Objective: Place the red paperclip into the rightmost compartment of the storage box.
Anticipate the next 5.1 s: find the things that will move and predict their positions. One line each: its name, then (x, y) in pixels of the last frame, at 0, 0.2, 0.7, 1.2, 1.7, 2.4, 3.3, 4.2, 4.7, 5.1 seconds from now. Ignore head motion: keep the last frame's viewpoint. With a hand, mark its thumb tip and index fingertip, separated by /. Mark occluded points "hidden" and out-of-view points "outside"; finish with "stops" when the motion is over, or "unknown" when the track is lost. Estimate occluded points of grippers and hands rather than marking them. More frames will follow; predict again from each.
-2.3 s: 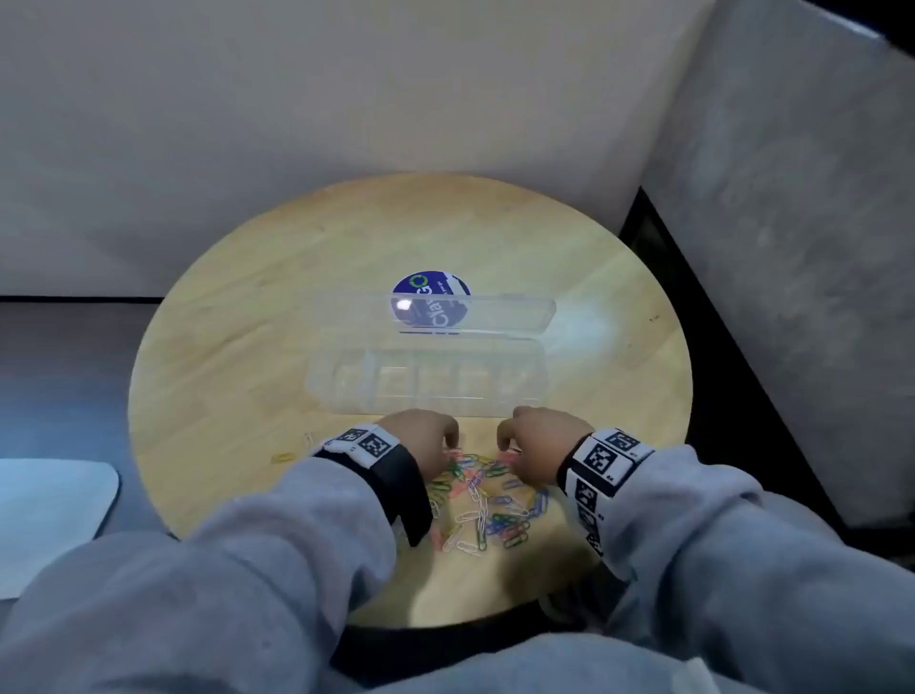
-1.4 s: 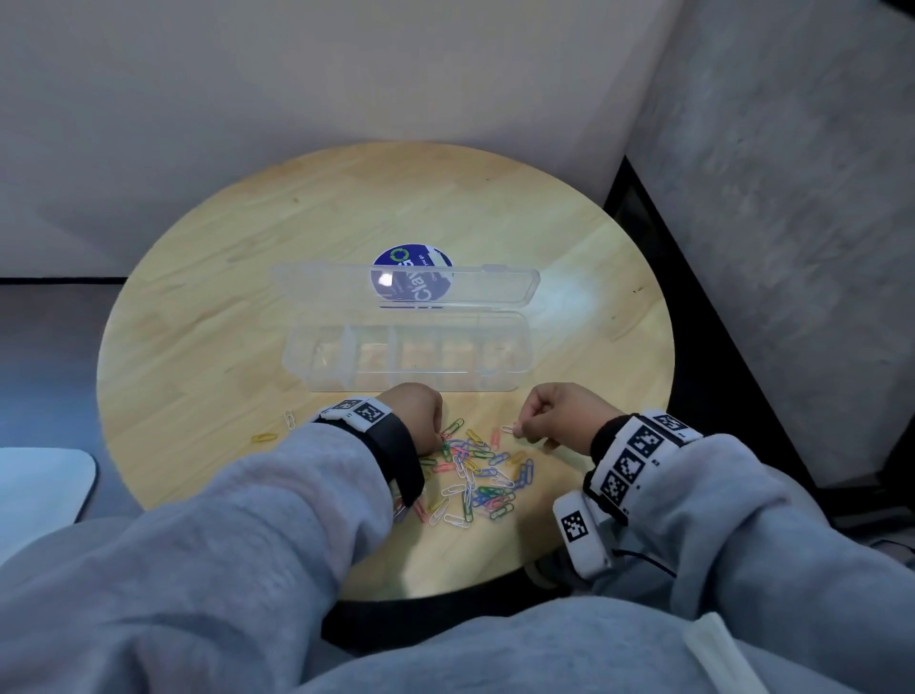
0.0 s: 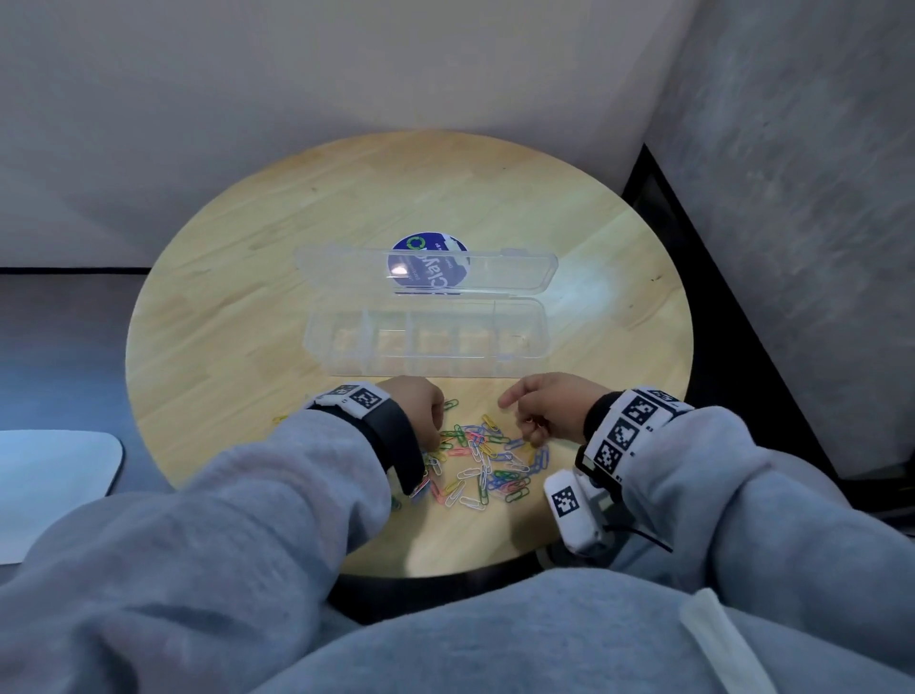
bunch of red paperclips: hidden (522, 427) hidden hidden hidden (525, 417) hidden (557, 347) (522, 344) (522, 344)
bunch of red paperclips: hidden hidden hidden hidden hidden hidden (390, 422) (471, 345) (512, 347) (512, 347)
left hand: (435, 441)/(439, 431) (441, 442)/(441, 435) (429, 427)/(426, 419) (440, 433)/(448, 429) (439, 437)/(448, 432) (447, 443)/(447, 436) (403, 413)/(414, 414) (482, 326)/(502, 321) (513, 312)/(542, 286) (489, 373)/(503, 378)
right hand: (526, 413)/(508, 413) (518, 415)/(503, 426) (480, 437)/(478, 431) (483, 434)/(476, 434) (495, 439)/(498, 442) (518, 411)/(501, 412) (471, 455)/(468, 458) (547, 330)/(536, 328) (545, 325)/(531, 307) (545, 388)/(543, 388)

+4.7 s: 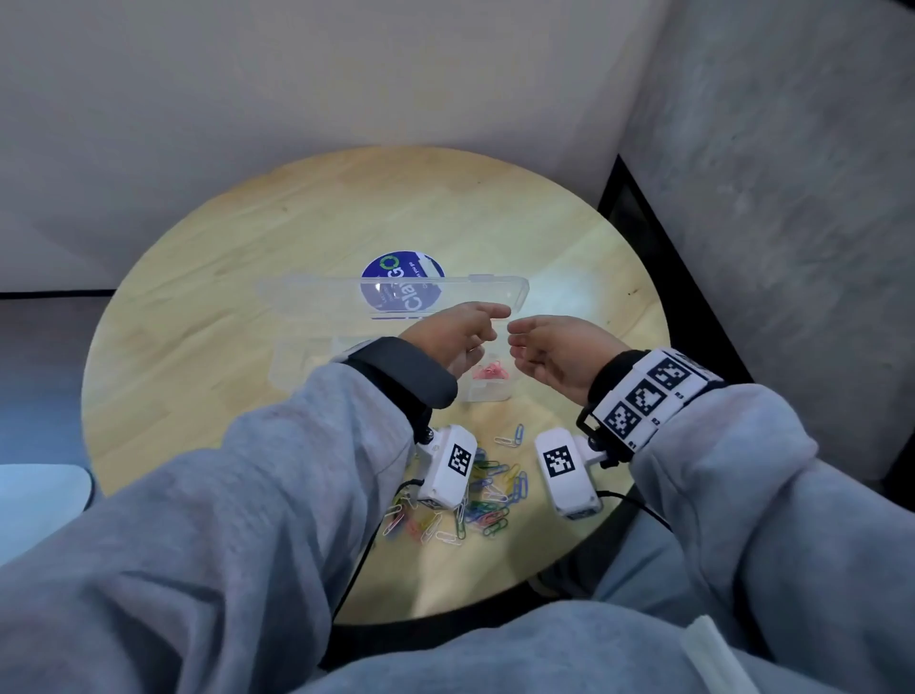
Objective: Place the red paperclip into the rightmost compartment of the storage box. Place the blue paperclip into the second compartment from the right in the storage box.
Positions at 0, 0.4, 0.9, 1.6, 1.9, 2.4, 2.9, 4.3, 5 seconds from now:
left hand: (485, 337)/(514, 309) (461, 402)/(476, 407) (457, 450)/(466, 438) (477, 456)/(472, 446) (469, 451)/(470, 442) (464, 456)/(449, 444) (456, 455)/(448, 453) (470, 438)/(467, 429) (482, 444)/(474, 439)
right hand: (519, 349)/(504, 330) (520, 416)/(518, 416) (542, 444)/(530, 438) (509, 493)/(534, 482) (523, 476)/(524, 465) (517, 480)/(540, 477) (519, 478)/(531, 473) (523, 452)/(523, 460) (547, 448)/(537, 449)

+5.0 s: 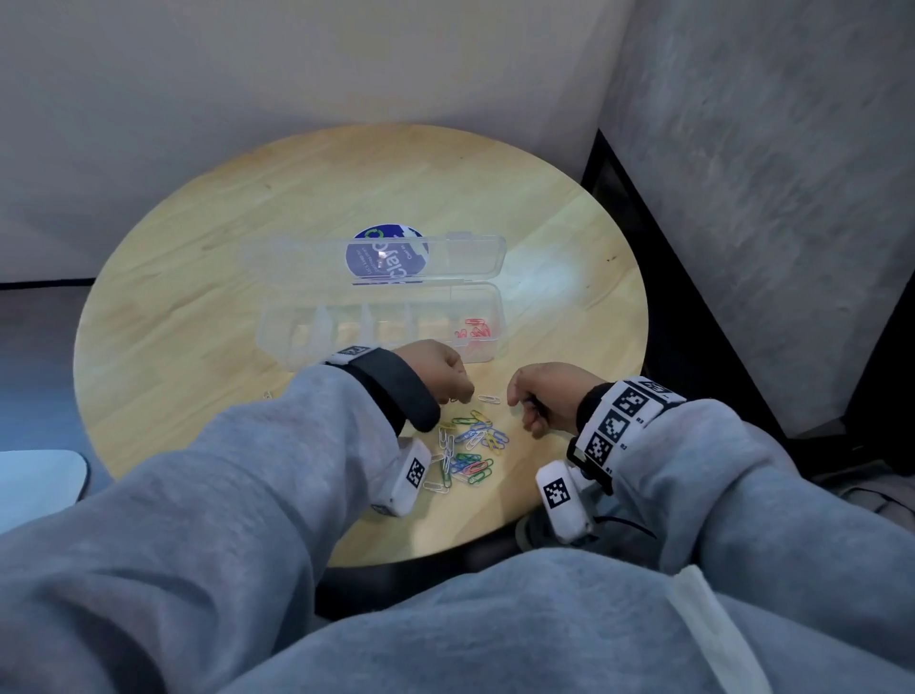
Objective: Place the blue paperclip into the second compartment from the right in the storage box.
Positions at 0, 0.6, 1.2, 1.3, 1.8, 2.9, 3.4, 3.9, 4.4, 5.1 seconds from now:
bunch of blue paperclips: hidden (428, 393) (426, 393) (425, 393) (423, 393) hidden hidden (413, 381) (409, 339) (425, 331)
bunch of blue paperclips: (536, 405) hidden hidden hidden hidden hidden hidden (510, 400) (482, 350) (437, 331)
left hand: (466, 399)/(457, 391) (433, 391)/(450, 391) (463, 431)/(469, 432) (461, 429)/(465, 428) (432, 387)/(428, 382) (448, 460)/(447, 446) (437, 432)/(434, 431) (399, 381)/(416, 366) (410, 311)/(426, 315) (427, 272)/(437, 279)
right hand: (528, 401)/(518, 401) (512, 442)/(508, 431) (493, 441)/(507, 440) (496, 440)/(504, 436) (504, 432)/(511, 439) (491, 430)/(484, 422) (489, 416)/(484, 426) (488, 398)/(486, 388) (481, 341)/(466, 336) (457, 303)/(441, 299)

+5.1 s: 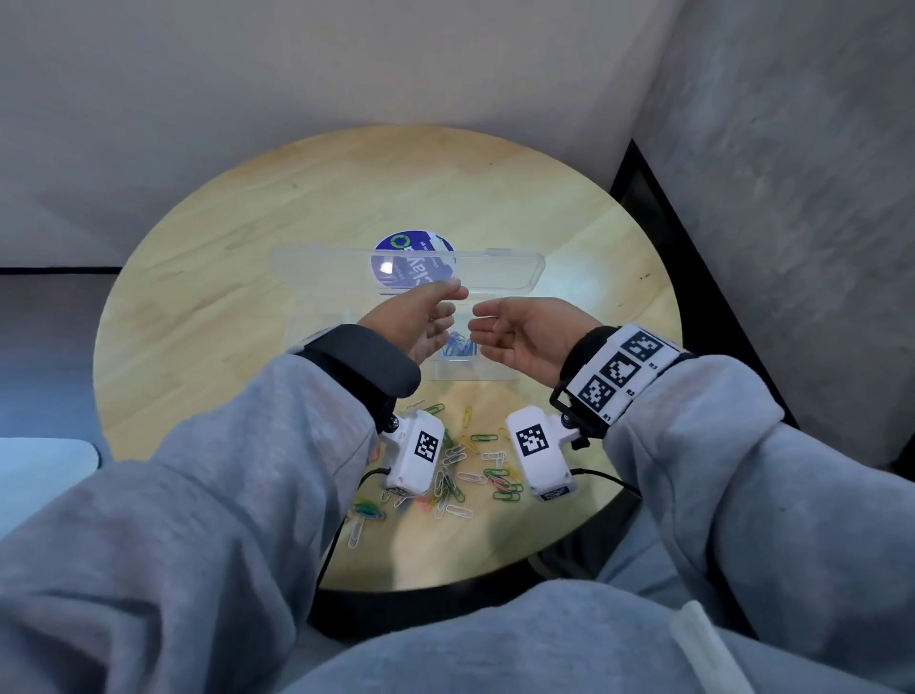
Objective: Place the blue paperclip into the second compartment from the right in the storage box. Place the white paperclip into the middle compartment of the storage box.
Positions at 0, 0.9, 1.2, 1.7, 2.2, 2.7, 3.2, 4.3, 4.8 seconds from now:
bunch of white paperclips: hidden hidden hidden hidden (456, 404) hidden hidden (408, 404) hidden
bunch of white paperclips: hidden hidden (497, 453) (503, 440) (509, 425) hidden hidden hidden hidden
left hand: (461, 288)/(471, 296) (452, 458)/(460, 444) (447, 445)/(455, 443) (444, 436)/(451, 440) (449, 408)/(464, 411) (468, 441)/(467, 431) (463, 476)/(469, 471) (407, 395)/(432, 395) (426, 423)/(446, 419)
right hand: (490, 322)/(475, 316) (516, 458)/(488, 451) (503, 458)/(487, 457) (509, 453)/(508, 459) (527, 435)/(503, 433) (504, 458)/(504, 452) (514, 454)/(508, 463) (514, 428)/(515, 418) (511, 429)/(508, 428)

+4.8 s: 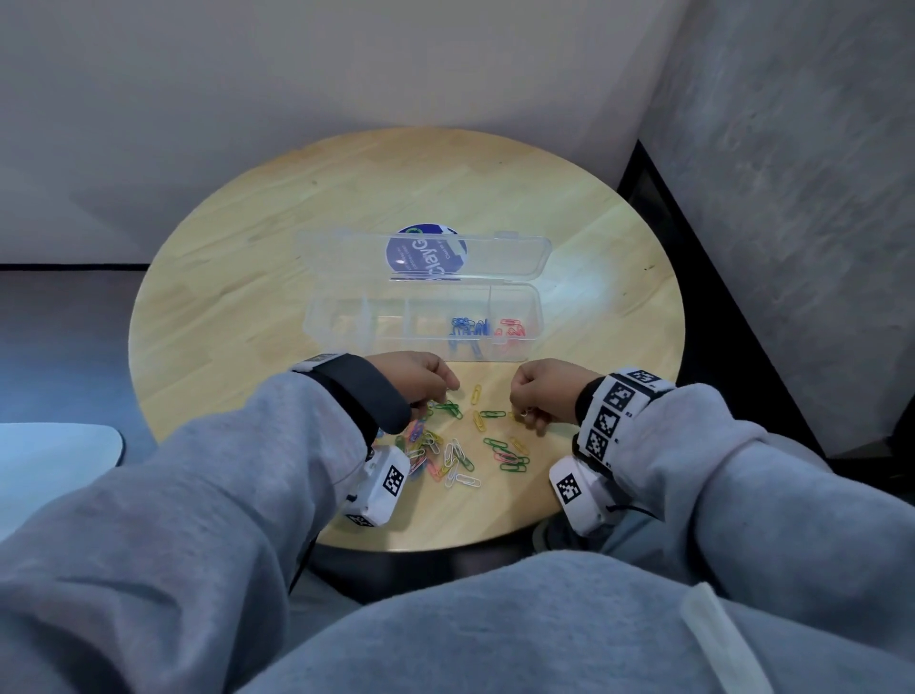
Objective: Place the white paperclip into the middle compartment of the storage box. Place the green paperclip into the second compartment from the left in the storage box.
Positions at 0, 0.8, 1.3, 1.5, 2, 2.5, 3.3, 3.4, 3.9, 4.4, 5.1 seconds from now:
bunch of white paperclips: hidden hidden hidden (411, 389) (404, 398) hidden hidden hidden (392, 319) (406, 323) (425, 327)
bunch of white paperclips: hidden hidden hidden hidden (464, 466) (490, 451) (523, 384) (512, 368) (454, 312) (445, 319) (434, 328)
left hand: (437, 397)/(456, 393) (440, 453)/(450, 443) (418, 389)/(418, 393) (408, 382)/(416, 388) (421, 393)/(421, 396) (442, 436)/(452, 425) (431, 389)/(421, 381) (419, 361)/(413, 352) (409, 298)/(418, 295) (428, 305)/(442, 297) (452, 413)/(458, 395)
right hand: (518, 405)/(515, 402) (500, 446)/(492, 443) (477, 477)/(449, 470) (465, 475)/(446, 466) (459, 480)/(453, 470) (492, 469)/(487, 475) (508, 375)/(501, 374) (503, 357)/(494, 356) (457, 314)/(437, 302) (463, 311)/(442, 304) (513, 431)/(496, 409)

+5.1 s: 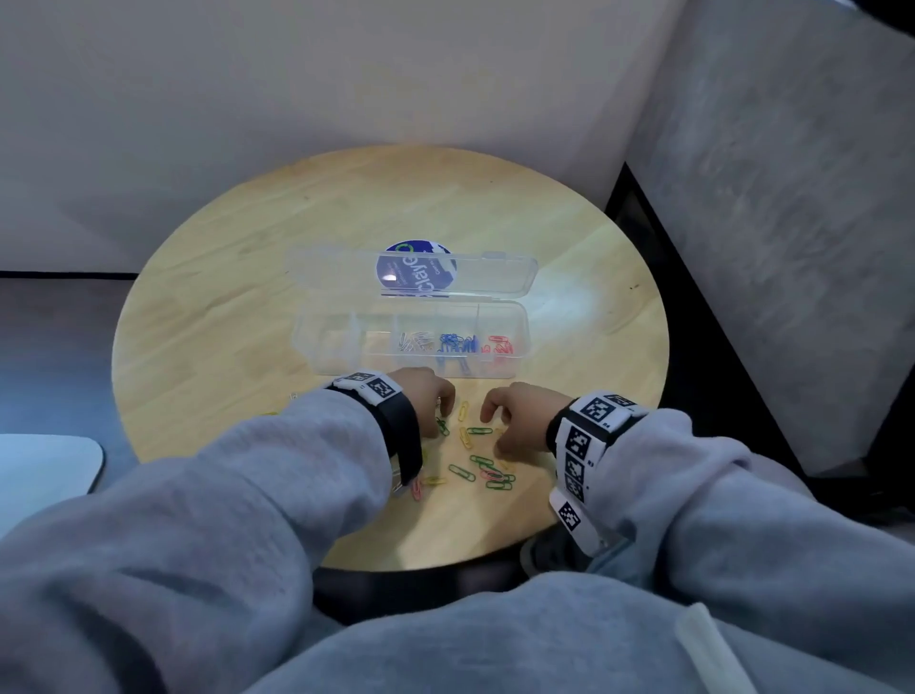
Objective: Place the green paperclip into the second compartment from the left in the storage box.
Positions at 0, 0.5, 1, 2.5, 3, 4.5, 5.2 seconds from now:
bunch of green paperclips: (443, 426) (439, 429) (430, 404) hidden (399, 406) (407, 423) hidden
bunch of green paperclips: (480, 431) (478, 441) (471, 438) (517, 443) (496, 475) (514, 416) hidden
left hand: (438, 430)/(445, 411) (435, 429)/(433, 424) (424, 412)/(425, 403) (454, 449)/(457, 448) (421, 391)/(419, 392) (402, 433)/(404, 421) (387, 401)/(390, 408)
right hand: (500, 448)/(483, 425) (483, 451)/(478, 438) (477, 441)/(483, 440) (511, 475)/(512, 463) (501, 487)/(496, 473) (504, 411)/(490, 412) (451, 419)/(436, 407)

